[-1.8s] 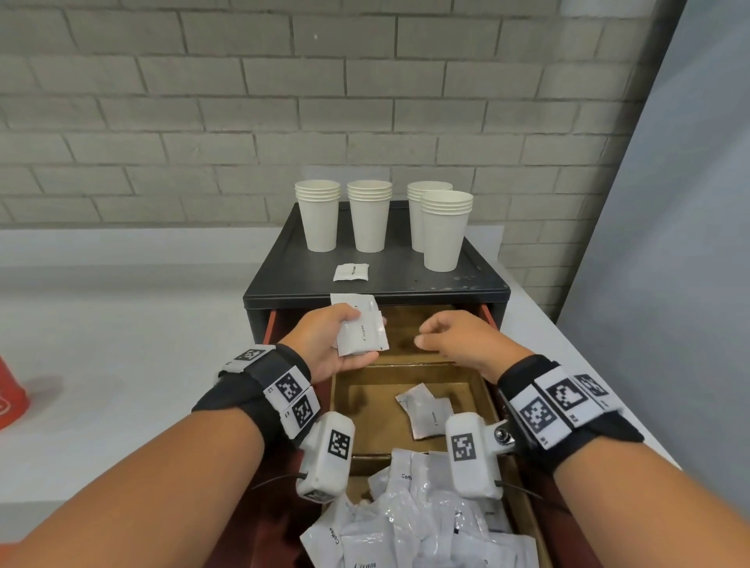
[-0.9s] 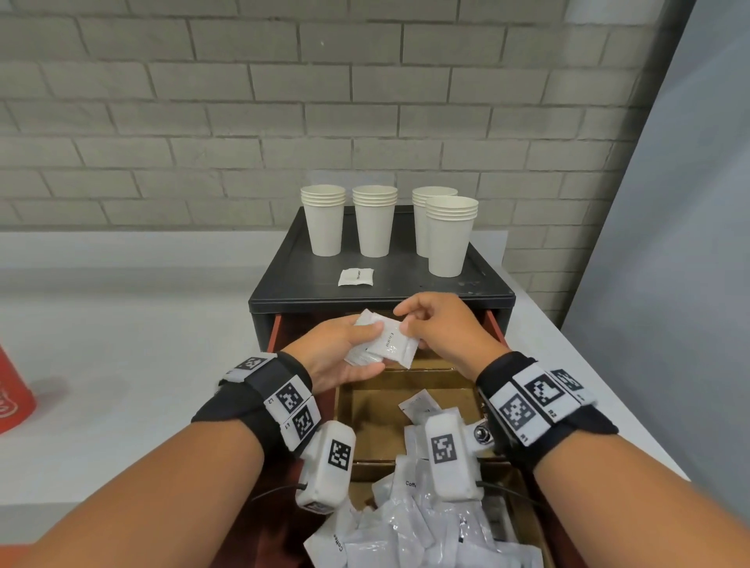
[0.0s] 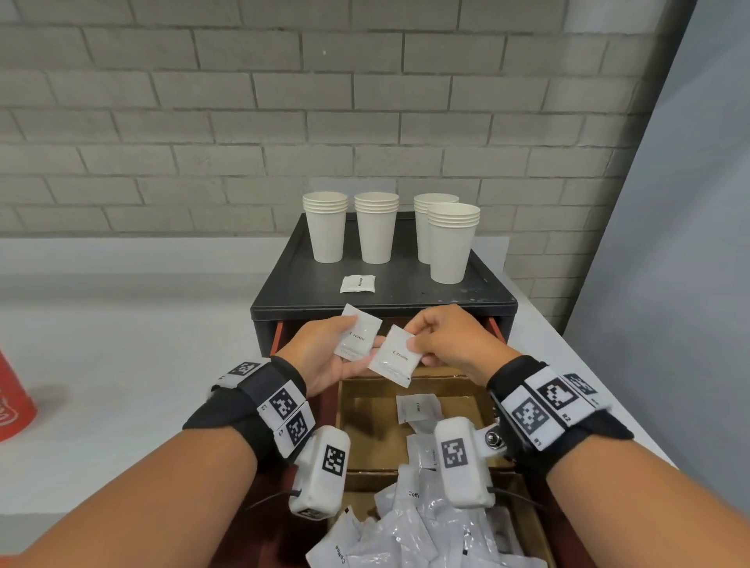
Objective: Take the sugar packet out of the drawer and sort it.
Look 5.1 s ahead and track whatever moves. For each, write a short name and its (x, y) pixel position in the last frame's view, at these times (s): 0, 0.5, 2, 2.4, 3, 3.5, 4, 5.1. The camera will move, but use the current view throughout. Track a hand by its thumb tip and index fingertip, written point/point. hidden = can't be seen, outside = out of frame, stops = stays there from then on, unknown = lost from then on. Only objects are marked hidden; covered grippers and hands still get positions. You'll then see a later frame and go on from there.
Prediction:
white cream packet: (396, 356) (404, 444) hidden hidden hidden hidden hidden hidden
white cream packet: (357, 333) (380, 378) hidden hidden (373, 448) stops
handful of white packets: hidden hidden (396, 467) (394, 438) (398, 353) (378, 324) (347, 325) (355, 333)
white coffee packet: hidden hidden hidden hidden (412, 322) (376, 294) (409, 307) (406, 355)
left hand: (360, 321)/(364, 322) (383, 372)/(385, 373) (388, 365)/(385, 365) (392, 340)/(406, 377) (400, 320)/(425, 346) (396, 337)/(401, 323) (360, 332)/(355, 312) (366, 341)/(365, 318)
right hand: (407, 341)/(401, 338) (403, 368)/(394, 369) (406, 487)/(391, 463) (396, 446)/(378, 422) (390, 347)/(380, 320) (387, 305)/(377, 302) (432, 311)/(430, 311) (406, 333)/(409, 339)

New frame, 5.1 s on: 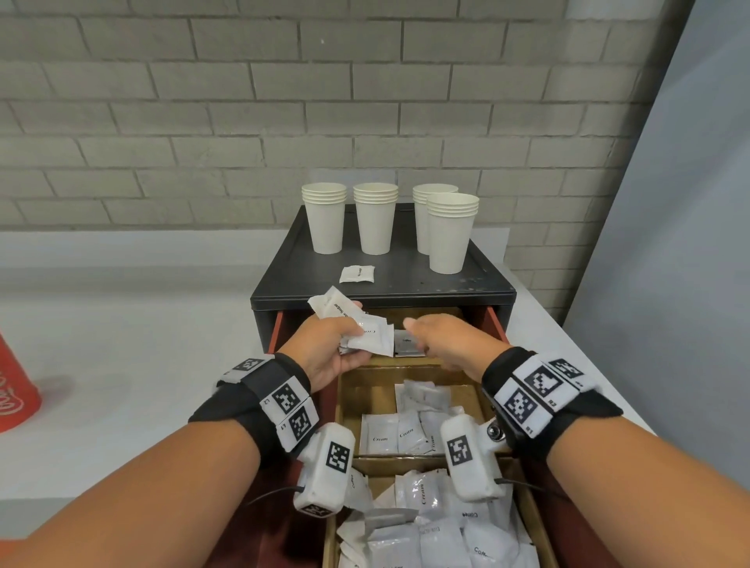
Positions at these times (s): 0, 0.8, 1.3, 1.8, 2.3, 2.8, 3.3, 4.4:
handful of white packets: (354, 322) (355, 321) (346, 330) (346, 308) (344, 291) hidden hidden hidden
white sugar packet: hidden hidden (351, 331) (378, 283) hidden hidden hidden hidden
white sugar packet: hidden hidden hidden hidden (342, 285) (355, 262) (371, 272) (371, 272)
white cream packet: hidden hidden hidden hidden hidden (340, 303) (380, 327) (416, 405)
left hand: (364, 329)/(363, 307) (363, 338)/(368, 307) (346, 314)/(363, 317) (340, 289)/(362, 292) (334, 265)/(347, 271) (334, 273)/(335, 272) (358, 315)/(356, 308) (362, 485)/(363, 463)
right hand: (405, 322)/(408, 328) (414, 335)/(410, 330) (418, 334)/(418, 330) (387, 283)/(381, 277) (348, 281)/(348, 264) (371, 265)/(363, 253) (381, 319)/(369, 313) (426, 567)/(370, 512)

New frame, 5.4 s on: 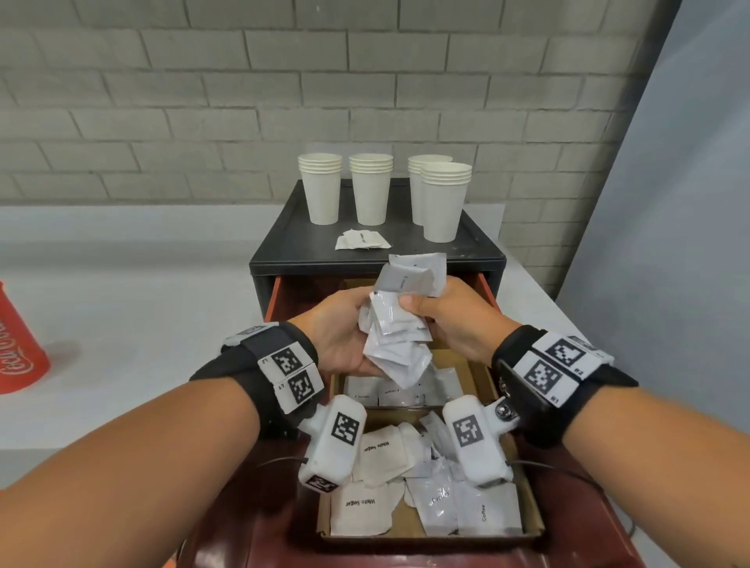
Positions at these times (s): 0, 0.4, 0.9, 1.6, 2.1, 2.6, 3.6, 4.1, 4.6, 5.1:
handful of white packets: (398, 328) (395, 300) (364, 298) (370, 295) (352, 291) (356, 294) (364, 314) (363, 311) (368, 310) (361, 308)
white coffee packet: (414, 275) (407, 261) (414, 252) hidden hidden hidden hidden hidden hidden hidden
white cream packet: hidden hidden hidden (387, 295) (397, 336) (378, 369) hidden hidden hidden hidden
white coffee packet: hidden hidden hidden hidden hidden hidden hidden hidden (377, 298) (406, 300)
left hand: (389, 292)/(425, 308) (402, 294)/(408, 291) (370, 290)/(369, 279) (375, 277)/(380, 268) (354, 275)/(347, 262) (357, 285)/(360, 273) (373, 305)/(372, 291) (362, 300)/(355, 292) (373, 314)/(377, 289) (365, 320)/(363, 289)
right hand: (399, 299)/(387, 280) (397, 275)/(394, 263) (423, 258)/(418, 255) (396, 291)/(389, 297) (407, 313)/(397, 313) (402, 289)/(398, 276) (380, 284)/(383, 281) (401, 287)/(403, 290) (376, 298)/(370, 289) (428, 296)/(416, 289)

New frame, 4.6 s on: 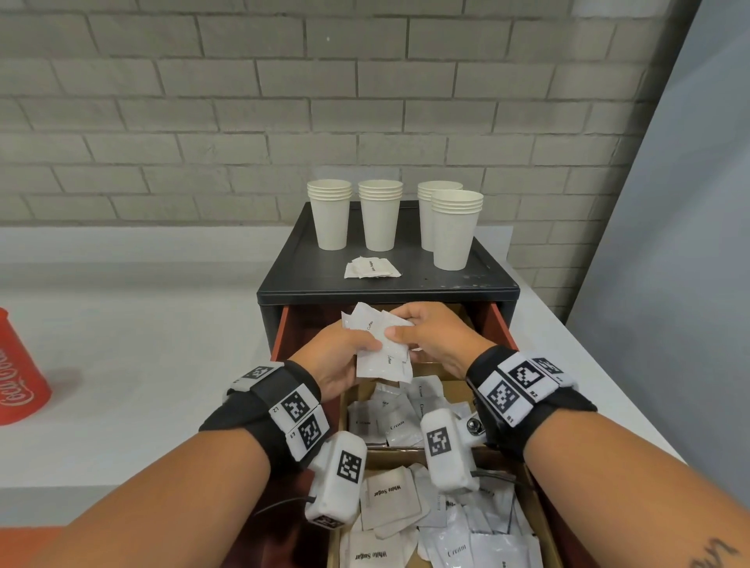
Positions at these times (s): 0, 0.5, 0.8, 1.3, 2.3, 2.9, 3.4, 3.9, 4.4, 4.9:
white coffee packet: (388, 330) (417, 330) (420, 324) hidden hidden hidden hidden hidden hidden hidden
white coffee packet: hidden (365, 320) (368, 322) (377, 329) (416, 332) (404, 338) hidden hidden hidden hidden
white cream packet: hidden (378, 363) (379, 364) (388, 370) (357, 333) (383, 406) hidden hidden hidden hidden
handful of white packets: hidden hidden hidden hidden hidden (472, 504) (472, 504) (486, 514) (494, 536) (498, 541)
left hand: (383, 348)/(388, 321) (376, 354)/(372, 319) (377, 353)/(373, 319) (386, 361)/(398, 334) (351, 325)/(350, 323) (397, 371)/(398, 370) (444, 515)/(466, 445) (518, 509)/(512, 472) outside/(512, 481) outside/(501, 513)
right hand: (387, 331)/(380, 320) (440, 327)/(427, 319) (438, 336)/(435, 323) (390, 326)/(387, 315) (429, 328)/(425, 317) (424, 333)/(425, 329) (520, 348)/(533, 340) (526, 379)/(517, 375) (524, 378)/(514, 374) (521, 377)/(510, 369)

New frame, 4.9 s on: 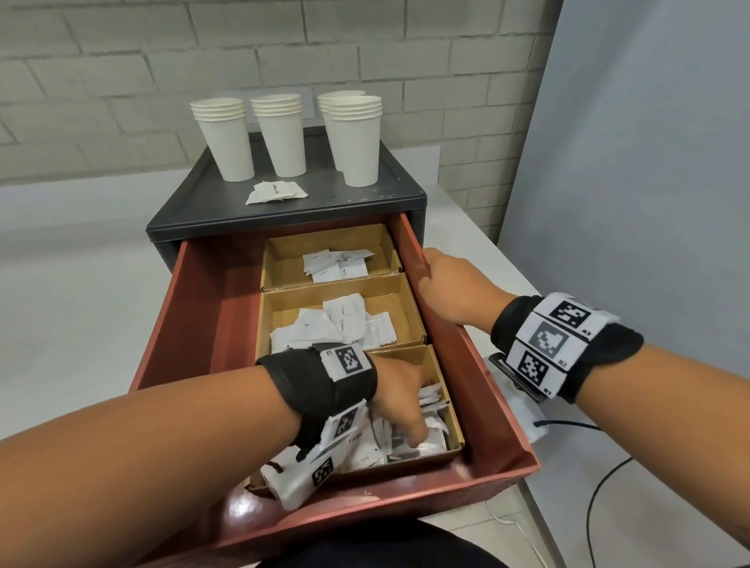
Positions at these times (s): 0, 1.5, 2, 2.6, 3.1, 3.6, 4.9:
handful of white packets: (416, 422) (400, 352) (333, 238) (237, 198) (218, 193) (242, 216) (277, 234)
white sugar packet: hidden hidden hidden (322, 201) (271, 189) hidden hidden
left hand: (422, 444)/(417, 399) (406, 354)/(398, 341) (342, 237)/(349, 220) (252, 193)/(254, 185) (237, 191)/(228, 177) (255, 206)/(248, 199) (280, 226)/(297, 224)
right hand: (427, 277)/(419, 273) (418, 278)/(422, 274) (398, 197)/(388, 190) (323, 184)/(313, 178) (290, 193)/(286, 198) (286, 194)/(270, 167) (281, 237)/(282, 217)

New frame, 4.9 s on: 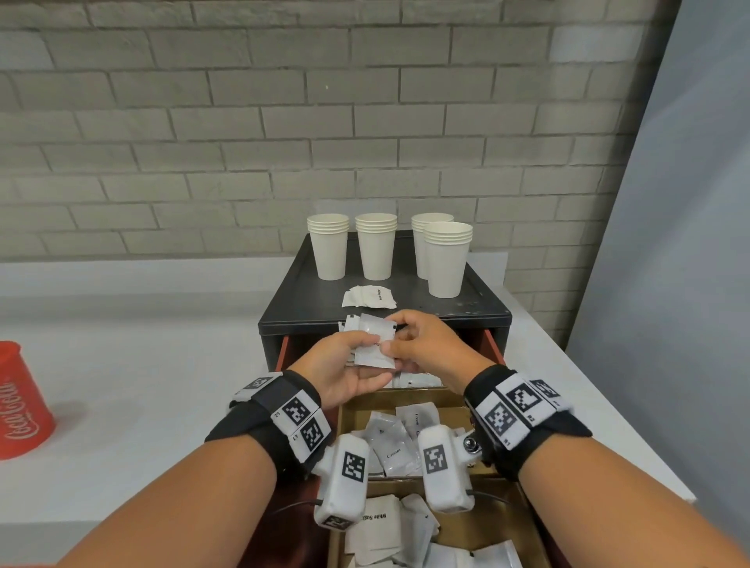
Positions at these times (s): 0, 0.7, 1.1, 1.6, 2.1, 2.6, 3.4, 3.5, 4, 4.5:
handful of white packets: (369, 340) (360, 354) (356, 356) hidden hidden hidden hidden hidden hidden hidden
white cream packet: hidden hidden hidden (354, 365) (370, 372) hidden hidden hidden hidden hidden
bunch of white sugar packets: (387, 529) (387, 529) (387, 529) (387, 529) (387, 529) (387, 529) outside outside outside (425, 536)
left hand: (378, 337)/(390, 334) (369, 349)/(371, 347) (356, 349)/(354, 349) (349, 354)/(348, 354) (363, 363)/(366, 362) (365, 438)/(352, 431) (357, 430)/(371, 416) (356, 431)/(352, 400) (350, 432)/(346, 397) (348, 433)/(344, 395)
right hand: (377, 347)/(377, 326) (388, 341)/(402, 346) (409, 348)/(410, 347) (402, 354)/(396, 348) (387, 372)/(374, 362) (398, 496)/(393, 484) outside/(343, 545) outside/(346, 556) outside (424, 531)/(411, 529)

